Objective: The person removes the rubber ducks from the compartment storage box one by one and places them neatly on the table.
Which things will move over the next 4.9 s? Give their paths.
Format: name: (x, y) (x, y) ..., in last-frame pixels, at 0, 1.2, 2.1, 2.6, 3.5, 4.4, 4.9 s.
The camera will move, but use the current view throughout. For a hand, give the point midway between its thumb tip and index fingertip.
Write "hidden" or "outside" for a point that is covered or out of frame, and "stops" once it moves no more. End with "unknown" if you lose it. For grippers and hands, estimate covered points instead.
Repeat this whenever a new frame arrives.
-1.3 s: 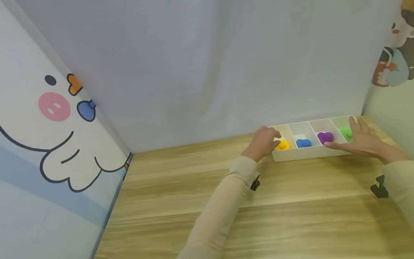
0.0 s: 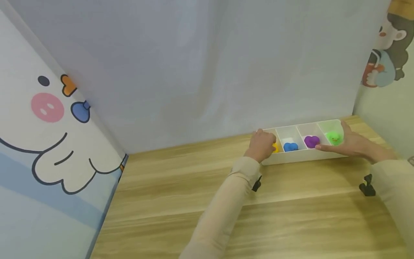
yellow rubber duck: (276, 147) (261, 142) (243, 151) (239, 157) stops
left hand: (268, 145) (256, 140) (239, 148) (236, 153) (237, 155) (257, 143) (270, 143)
right hand: (317, 134) (316, 134) (313, 135) (313, 136) (313, 134) (306, 136) (306, 137)

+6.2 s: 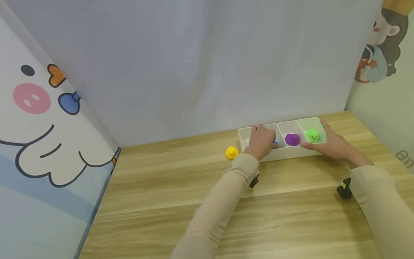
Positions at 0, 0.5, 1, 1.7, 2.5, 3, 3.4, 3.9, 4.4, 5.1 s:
blue rubber duck: (276, 143) (275, 143) (273, 138) (265, 135) (244, 135) (229, 136) (221, 141) (216, 149) (216, 153) (218, 154)
left hand: (269, 145) (268, 142) (268, 136) (260, 132) (241, 133) (227, 134) (220, 138) (215, 145) (215, 149) (216, 151)

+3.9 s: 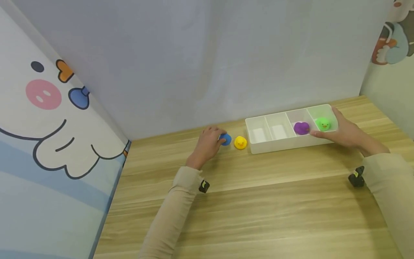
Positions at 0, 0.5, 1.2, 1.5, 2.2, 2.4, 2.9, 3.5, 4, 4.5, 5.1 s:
left hand: (223, 136) (223, 140) (224, 142) (225, 140) (239, 128) (247, 126) (263, 123) (281, 124) (292, 123) (294, 128) (296, 127)

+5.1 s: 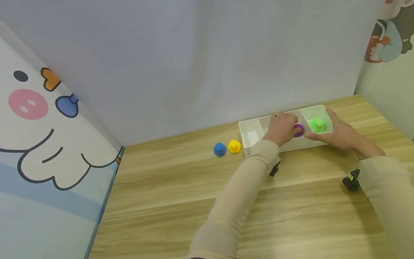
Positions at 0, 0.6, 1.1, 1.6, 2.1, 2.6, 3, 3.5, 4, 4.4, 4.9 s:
purple rubber duck: (298, 130) (298, 129) (299, 125) (298, 124) (283, 123) (272, 128) (263, 130) (245, 132) (232, 136) (224, 138) (215, 140)
left hand: (290, 129) (290, 129) (291, 125) (290, 123) (276, 121) (264, 125) (256, 126) (240, 130) (228, 133) (220, 136) (211, 137)

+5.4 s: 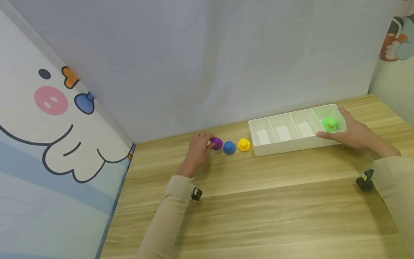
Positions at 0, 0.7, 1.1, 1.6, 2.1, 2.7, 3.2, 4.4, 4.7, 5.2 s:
left hand: (213, 140) (211, 148) (211, 147) (216, 138) (228, 132) (249, 127) (270, 124) (299, 124) (303, 123) (310, 121)

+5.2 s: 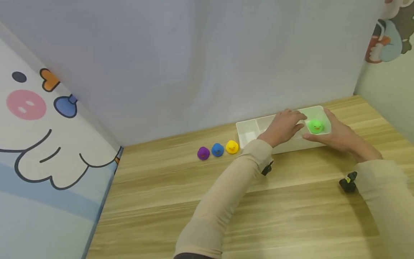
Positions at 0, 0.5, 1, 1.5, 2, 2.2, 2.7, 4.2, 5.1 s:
green rubber duck: (316, 126) (316, 126) (317, 127) (318, 128) (318, 128) (317, 128) (317, 122) (269, 121) (249, 130)
left hand: (297, 122) (303, 125) (306, 124) (309, 126) (309, 127) (309, 127) (308, 122) (263, 122) (242, 129)

